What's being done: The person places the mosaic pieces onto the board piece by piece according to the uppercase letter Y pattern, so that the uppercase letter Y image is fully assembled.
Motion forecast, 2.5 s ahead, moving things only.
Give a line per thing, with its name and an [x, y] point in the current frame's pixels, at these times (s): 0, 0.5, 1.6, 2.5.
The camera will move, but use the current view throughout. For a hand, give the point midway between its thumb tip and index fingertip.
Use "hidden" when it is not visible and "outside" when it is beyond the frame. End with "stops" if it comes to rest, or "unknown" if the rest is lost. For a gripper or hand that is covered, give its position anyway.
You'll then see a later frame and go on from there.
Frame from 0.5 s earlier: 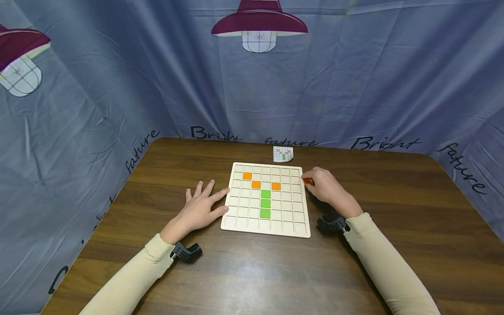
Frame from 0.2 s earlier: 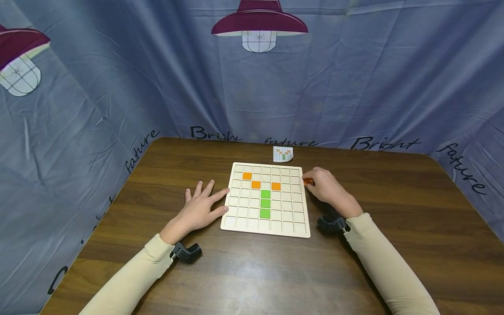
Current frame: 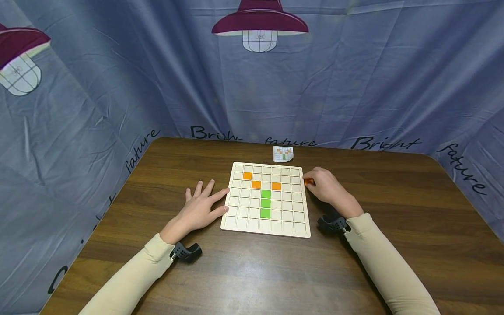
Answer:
orange square mosaic piece: [309, 181] [309, 181] [303, 178] [288, 177]
right hand: [310, 181] [310, 182] [305, 179] [290, 178]

